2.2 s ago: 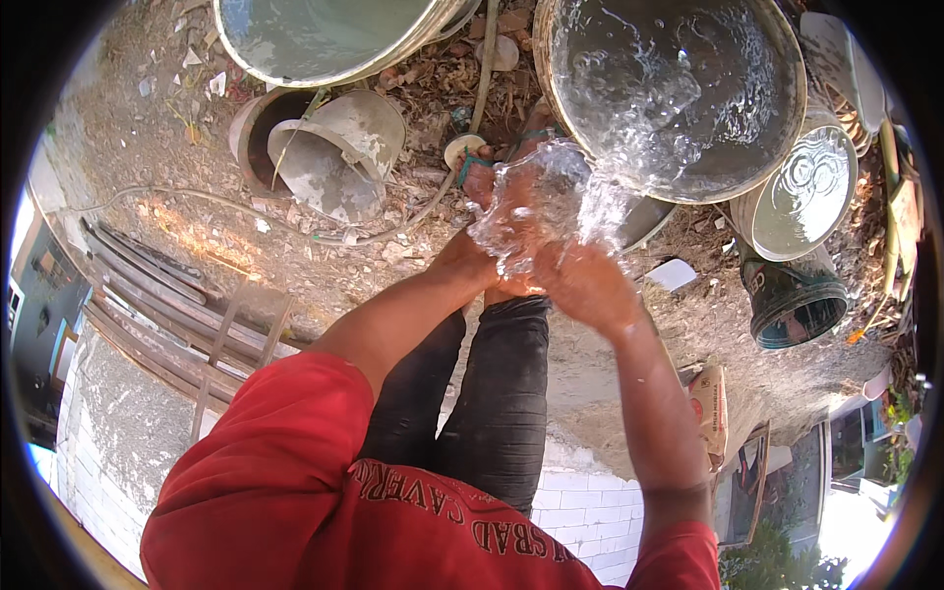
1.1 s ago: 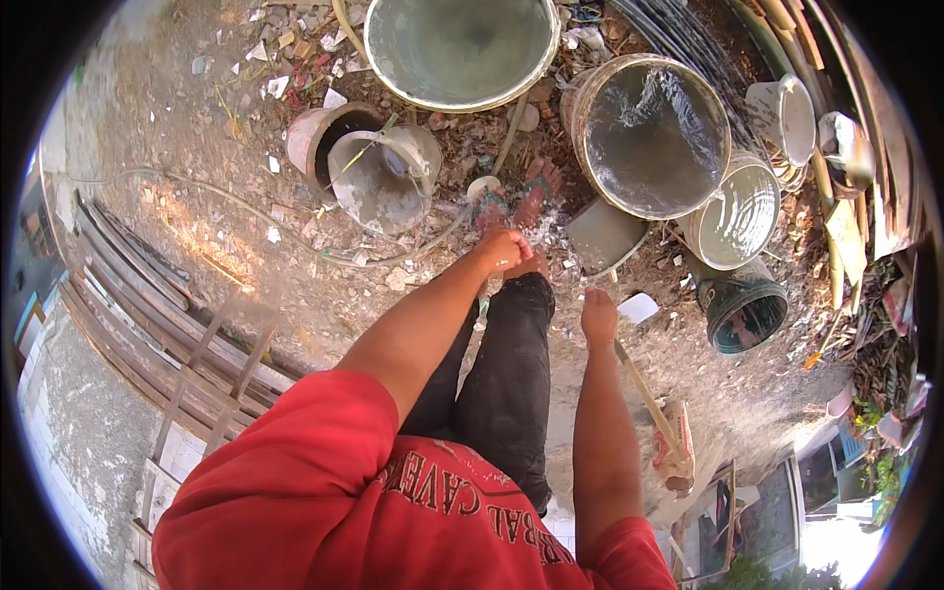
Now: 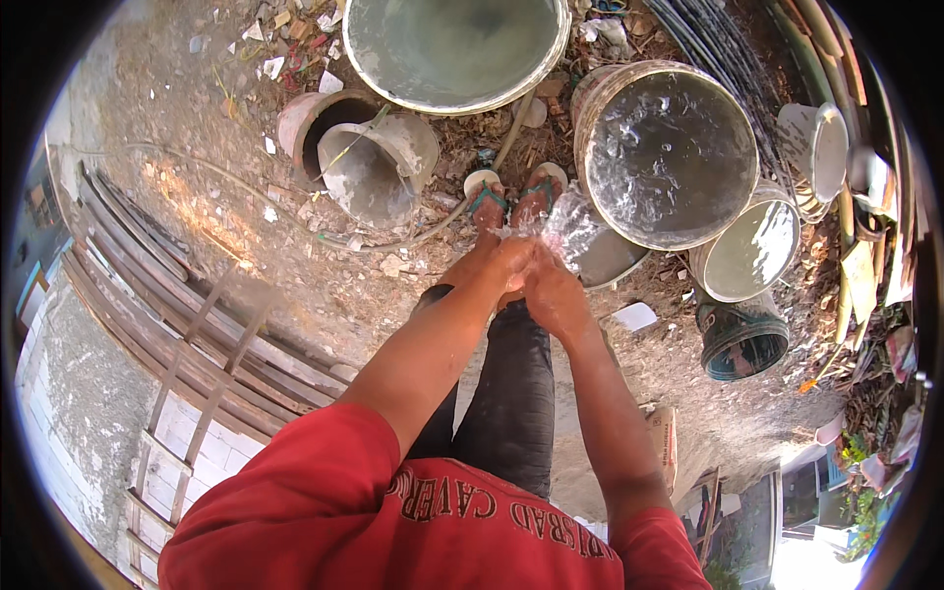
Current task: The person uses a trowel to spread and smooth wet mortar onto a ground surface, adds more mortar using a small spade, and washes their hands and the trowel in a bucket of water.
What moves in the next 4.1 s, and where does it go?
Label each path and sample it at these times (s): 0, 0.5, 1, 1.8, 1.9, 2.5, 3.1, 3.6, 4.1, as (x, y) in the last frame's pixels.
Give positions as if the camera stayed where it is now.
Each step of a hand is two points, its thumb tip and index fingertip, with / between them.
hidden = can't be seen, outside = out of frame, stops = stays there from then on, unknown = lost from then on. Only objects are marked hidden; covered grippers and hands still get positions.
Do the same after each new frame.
left hand: (537, 235)/(544, 240) (477, 240)/(474, 235) (455, 234)/(456, 227) (284, 337)/(291, 333) (281, 330)/(287, 326) (236, 278)/(246, 265) (350, 341)/(355, 327) (415, 356)/(418, 340) (499, 318)/(497, 305)
right hand: (539, 263)/(541, 257) (653, 148)/(639, 158) (593, 314)/(593, 313) (513, 412)/(515, 410) (501, 419)/(504, 419) (499, 425)/(507, 419) (479, 443)/(480, 441) (501, 437)/(501, 428) (541, 384)/(541, 380)

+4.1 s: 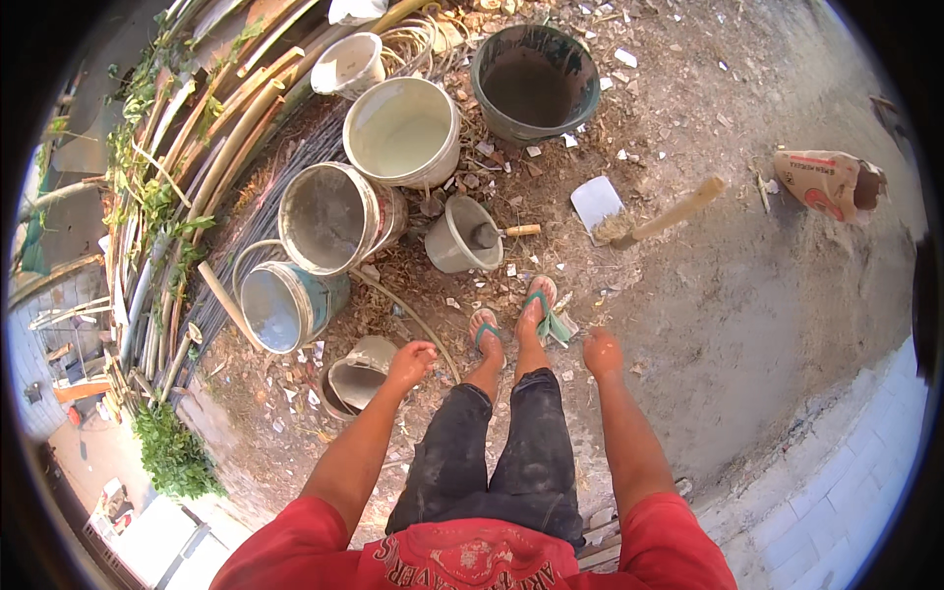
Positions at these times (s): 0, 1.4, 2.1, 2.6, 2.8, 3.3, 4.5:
wooden-handled hoe: (649, 226) (649, 226) (649, 203) (887, 354) (870, 347) (807, 460) outside
pointed masonry trowel: (496, 235) hidden (617, 471) (585, 479) (609, 481) (694, 570) outside
left hand: (434, 350)/(435, 347) (481, 342)/(479, 341) (699, 202)/(689, 200) unknown
right hand: (592, 338)/(595, 335) (582, 507)/(589, 506) (596, 489)/(594, 495) (557, 479)/(545, 485) (574, 481)/(561, 484) (647, 551)/(644, 542) outside

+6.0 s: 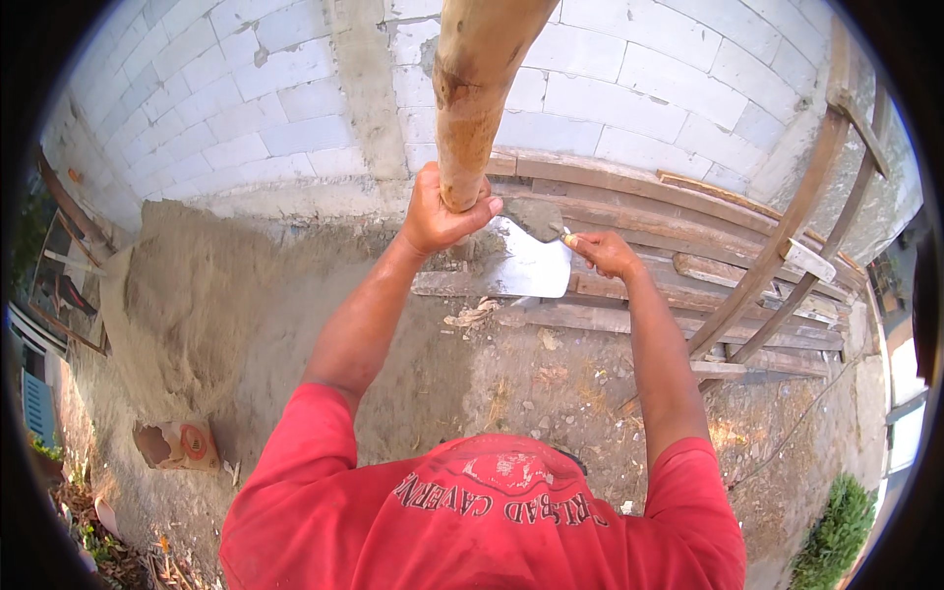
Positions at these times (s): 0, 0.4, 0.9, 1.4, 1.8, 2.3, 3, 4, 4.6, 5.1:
wooden-handled hoe: (463, 192) (443, 185) (411, 180) (405, 182) (373, 187) (307, 238) (316, 430) (309, 443) (409, 564) outside
pointed masonry trowel: (540, 223) (522, 213) (502, 263) (488, 272) (488, 276) (449, 183) (399, 373) (391, 354) (584, 384) (444, 394)
left hand: (495, 203)/(478, 207) (480, 190)/(465, 196) (446, 166)/(435, 174) (437, 159)/(429, 174) (405, 160)/(395, 173) (306, 191)/(302, 204) (293, 428)/(300, 434) (286, 433)/(296, 440) (393, 561)/(401, 566) outside
right hand: (568, 245)/(571, 248) (551, 235)/(555, 240) (535, 300)/(537, 284) (516, 303)/(521, 294) (527, 306)/(529, 298) (488, 237)/(490, 234) (434, 427)/(443, 414) (414, 395)/(421, 387) (608, 391)/(615, 379) (481, 386)/(487, 375)

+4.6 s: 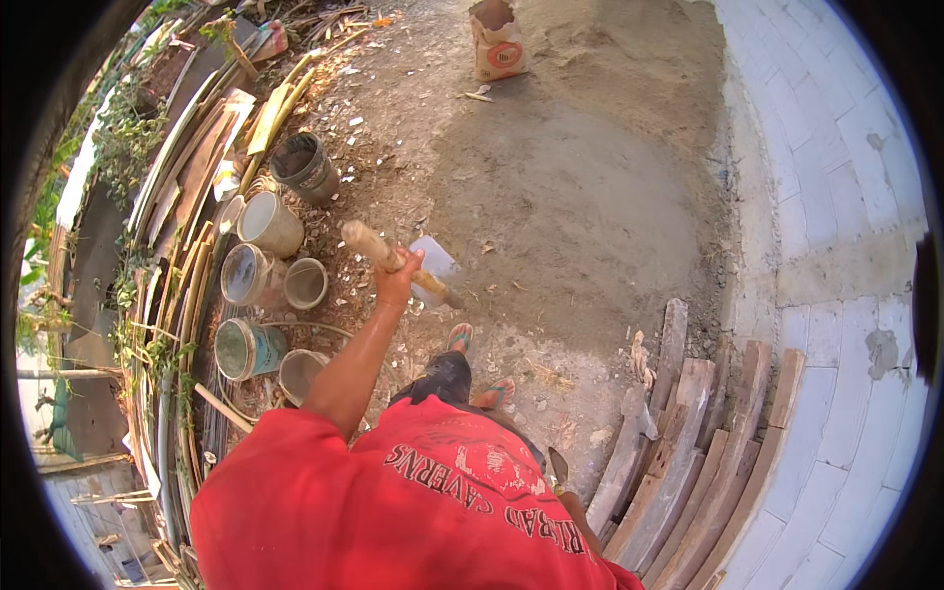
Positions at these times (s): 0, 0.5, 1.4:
wooden-handled hoe: (407, 270) (308, 406) (359, 451)
pointed masonry trowel: (559, 469) (582, 327) (329, 286)
left hand: (412, 253)/(405, 261) (318, 387)/(318, 389) (353, 450)/(355, 459)
right hand: (545, 492)/(555, 500) (586, 367)/(596, 375) (347, 286)/(366, 287)

